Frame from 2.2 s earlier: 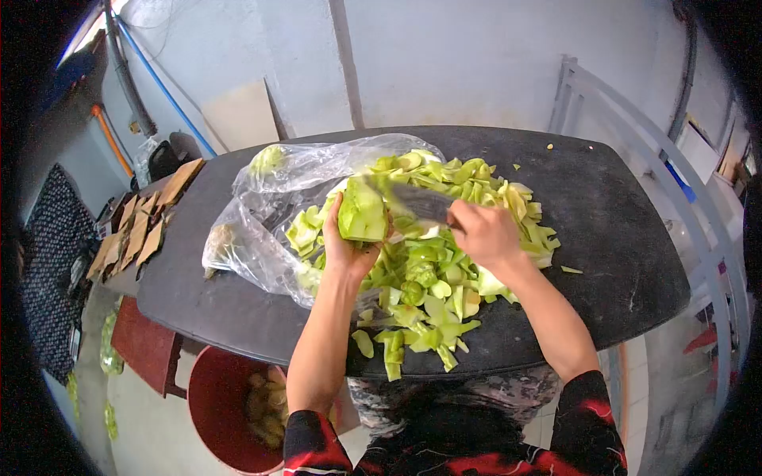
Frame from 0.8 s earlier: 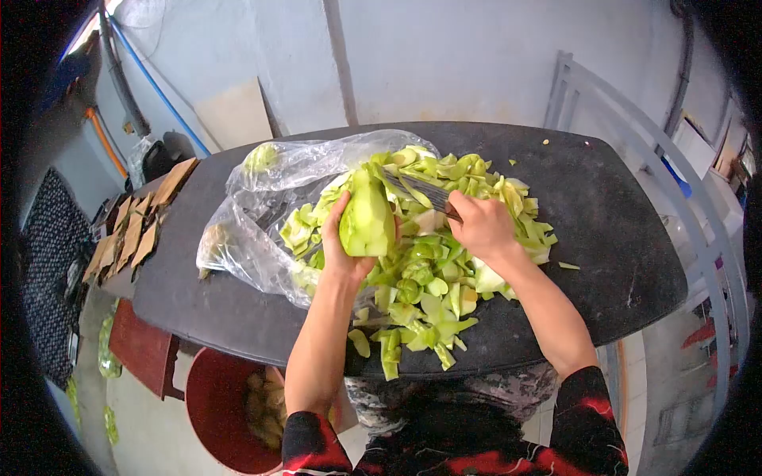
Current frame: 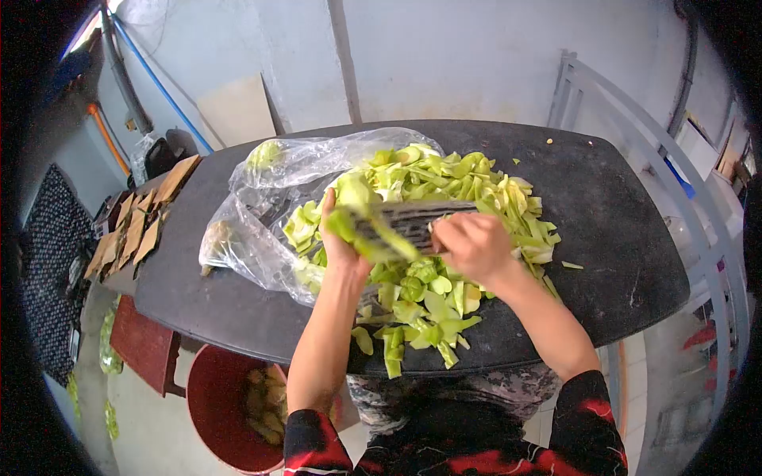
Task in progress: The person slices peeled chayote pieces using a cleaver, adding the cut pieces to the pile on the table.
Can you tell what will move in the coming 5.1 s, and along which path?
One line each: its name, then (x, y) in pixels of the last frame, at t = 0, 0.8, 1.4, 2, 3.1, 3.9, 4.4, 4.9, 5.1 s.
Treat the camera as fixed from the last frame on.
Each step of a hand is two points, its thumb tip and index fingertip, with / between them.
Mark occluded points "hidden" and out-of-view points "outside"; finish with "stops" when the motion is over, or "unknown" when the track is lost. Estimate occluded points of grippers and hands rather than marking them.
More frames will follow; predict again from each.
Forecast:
peeled green chayote: (355, 200) (352, 217) (370, 219) (372, 214) (346, 212) (359, 219) (346, 211) (362, 204) (359, 202)
patterned steel cleaver with wooden handle: (411, 227) (409, 210) (417, 201) (433, 190) (413, 210) (418, 202) (424, 189) (397, 234) (401, 226)
left hand: (330, 189)/(362, 181) (324, 196)/(352, 187) (342, 195)/(374, 185) (341, 191)/(376, 179) (317, 197)/(343, 183) (327, 199)/(363, 184) (315, 196)/(343, 186) (334, 195)/(376, 190) (330, 197)/(362, 188)
right hand: (440, 235)/(445, 230) (442, 228)/(444, 225) (450, 219)/(450, 214) (457, 209)/(461, 202) (442, 228)/(446, 226) (446, 224)/(445, 215) (454, 217)/(457, 208) (425, 244)/(429, 242) (428, 239)/(433, 239)

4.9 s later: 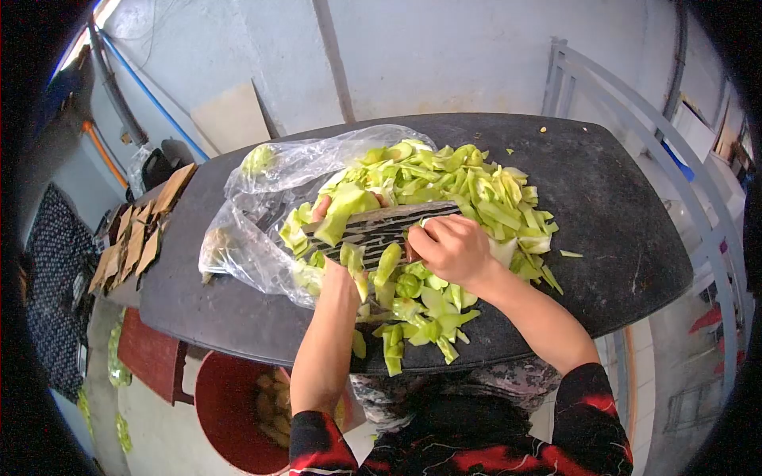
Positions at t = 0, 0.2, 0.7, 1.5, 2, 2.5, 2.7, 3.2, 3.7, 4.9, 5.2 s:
peeled green chayote: (352, 203) (349, 202) (349, 222) (340, 212) (354, 204) (357, 197) (363, 224) (347, 213) (357, 202) (349, 213) (334, 213)
patterned steel cleaver with wooden handle: (388, 232) (392, 223) (401, 213) (405, 206) (383, 237) (392, 229) (413, 198) (411, 201) (390, 234) (418, 188) (402, 211)
left hand: (324, 196)/(365, 189) (320, 198)/(352, 188) (319, 202)/(353, 185) (308, 197)/(338, 184) (329, 203)/(361, 191) (323, 199)/(356, 185) (334, 198)/(364, 183) (321, 198)/(342, 188) (332, 201)/(362, 193) (320, 200)/(352, 182) (310, 203)/(333, 187)
right hand: (417, 241)/(421, 238) (420, 235)/(425, 234) (436, 227)/(437, 224) (436, 219)/(439, 214) (417, 243)/(421, 239) (432, 237)/(435, 234) (442, 219)/(445, 212) (446, 216)/(449, 211) (420, 241)/(426, 237) (453, 211)/(454, 202) (437, 226)/(440, 223)

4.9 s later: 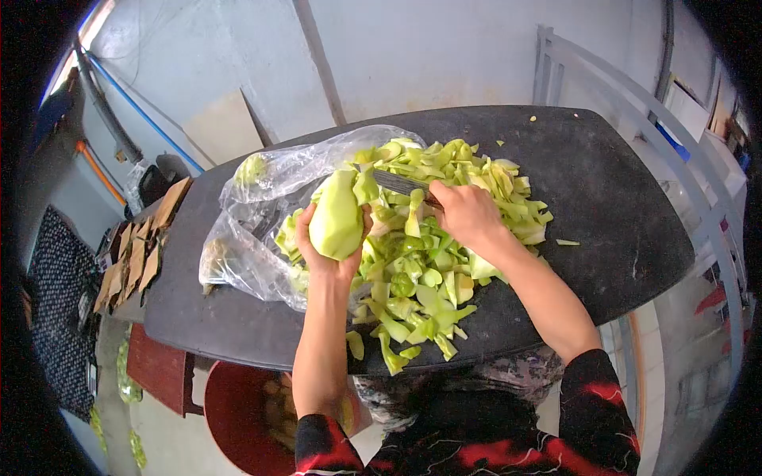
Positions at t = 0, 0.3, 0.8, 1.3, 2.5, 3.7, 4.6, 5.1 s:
peeled green chayote: (337, 217) (324, 217) (336, 199) (335, 216) (330, 207) (346, 200) (350, 216) (342, 210)
patterned steel cleaver with wooden handle: (406, 187) (390, 211) (380, 228) (395, 199) (412, 179) (382, 232) (414, 181) (379, 238)
left hand: (307, 205)/(338, 185) (300, 210)/(321, 191) (310, 206)/(341, 191) (305, 206)/(336, 185) (292, 205)/(323, 189) (321, 208)/(354, 193) (319, 210)/(354, 192) (316, 204)/(349, 195)
right hand: (442, 207)/(442, 198) (425, 224)/(428, 220) (411, 233)/(419, 232) (431, 218)/(433, 210) (450, 201)/(448, 192) (420, 235)/(424, 234) (447, 204)/(447, 196) (410, 243)/(414, 241)

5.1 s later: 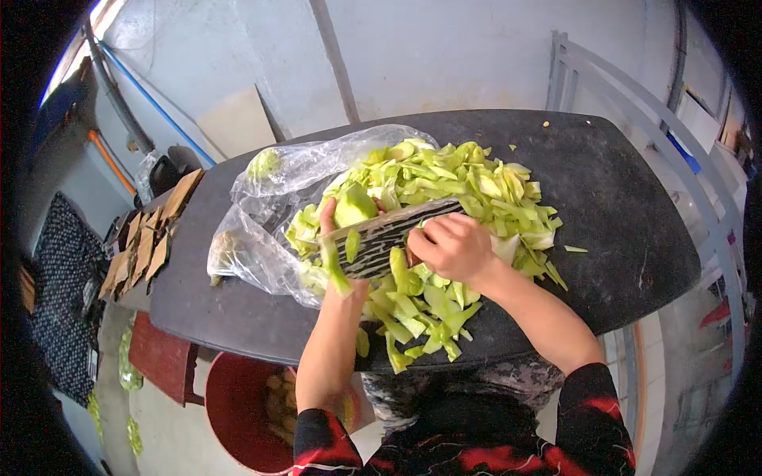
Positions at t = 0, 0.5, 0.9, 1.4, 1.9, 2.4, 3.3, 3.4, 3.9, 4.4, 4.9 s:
peeled green chayote: (355, 207) (348, 203) (348, 221) (360, 221) (359, 212) (355, 213) (346, 226) (348, 226) (364, 217) (350, 212) (357, 210)
patterned steel cleaver with wooden handle: (391, 237) (396, 220) (401, 212) (411, 200) (425, 183) (384, 244) (405, 212) (404, 214) (426, 185) (399, 220) (388, 235)
left hand: (329, 200)/(362, 193) (319, 205)/(348, 193) (321, 202)/(349, 189) (334, 202)/(363, 189) (327, 203)/(364, 185) (320, 201)/(372, 198) (313, 200)/(352, 184) (313, 200)/(351, 185) (325, 201)/(373, 185) (315, 204)/(344, 194) (327, 208)/(361, 196)
right hand: (420, 243)/(424, 240) (427, 226)/(432, 226) (436, 225)/(438, 221) (441, 216)/(445, 211) (457, 207)/(459, 199) (419, 247)/(419, 245) (433, 232)/(437, 224) (435, 232)/(438, 223) (455, 211)/(456, 200) (435, 233)/(436, 231) (423, 244)/(425, 240)

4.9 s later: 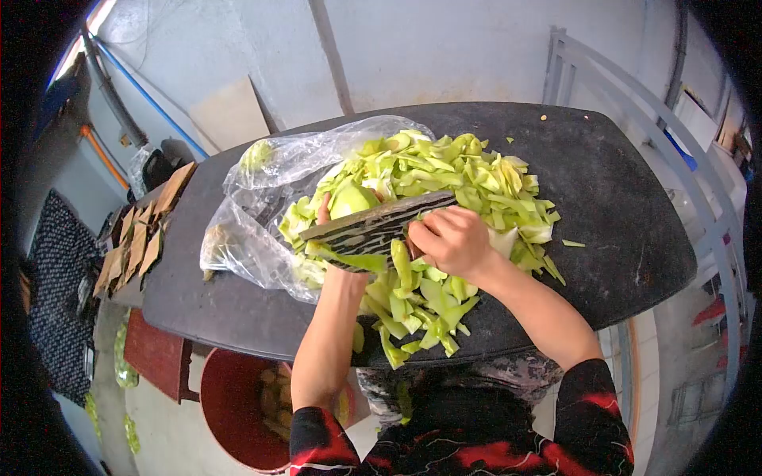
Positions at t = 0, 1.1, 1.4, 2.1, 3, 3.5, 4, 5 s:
peeled green chayote: (352, 202) (358, 222) (356, 229) (351, 199) (337, 204) (354, 226) (365, 212) (338, 214)
patterned steel cleaver with wooden handle: (385, 227) (406, 195) (404, 206) (393, 221) (395, 214) (404, 203) (422, 179) (432, 178)
left hand: (322, 199)/(357, 187) (325, 197)/(358, 181) (324, 201)/(353, 182) (320, 195)/(359, 182) (308, 201)/(342, 181) (322, 204)/(353, 184) (335, 201)/(371, 183) (324, 203)/(323, 195)
right hand: (420, 237)/(423, 233) (434, 217)/(436, 212) (436, 225)/(439, 219) (426, 232)/(431, 228) (428, 223)/(432, 224) (430, 223)/(434, 216) (451, 205)/(453, 194) (453, 207)/(459, 188)

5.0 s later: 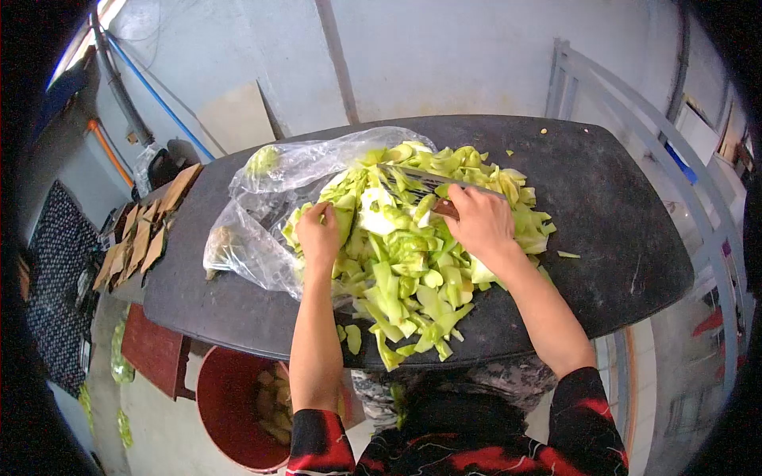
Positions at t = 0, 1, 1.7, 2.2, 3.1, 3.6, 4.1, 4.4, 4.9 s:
peeled green chayote: (341, 220) (327, 233) hidden hidden (331, 225) (325, 206) (345, 187) (348, 195) (349, 205)
patterned steel cleaver with wooden handle: (431, 188) (438, 191) (436, 189) (434, 194) (439, 186) (434, 181) (402, 197) (385, 203) (380, 208)
left hand: (328, 209)/(327, 202) (398, 224)/(439, 182) (354, 200)/(380, 154) (377, 210)/(409, 169) (331, 234)/(322, 202) (318, 196)/(333, 196) (322, 172)/(347, 168) (324, 183)/(345, 174) (325, 199)/(342, 180)
right hand: (450, 216)/(456, 198) (454, 209)/(466, 198) (460, 206)/(471, 199) (460, 210)/(466, 203) (465, 208)/(473, 194) (446, 201)/(472, 206) (420, 228)/(439, 223) (398, 241)/(418, 235) (394, 249)/(412, 236)

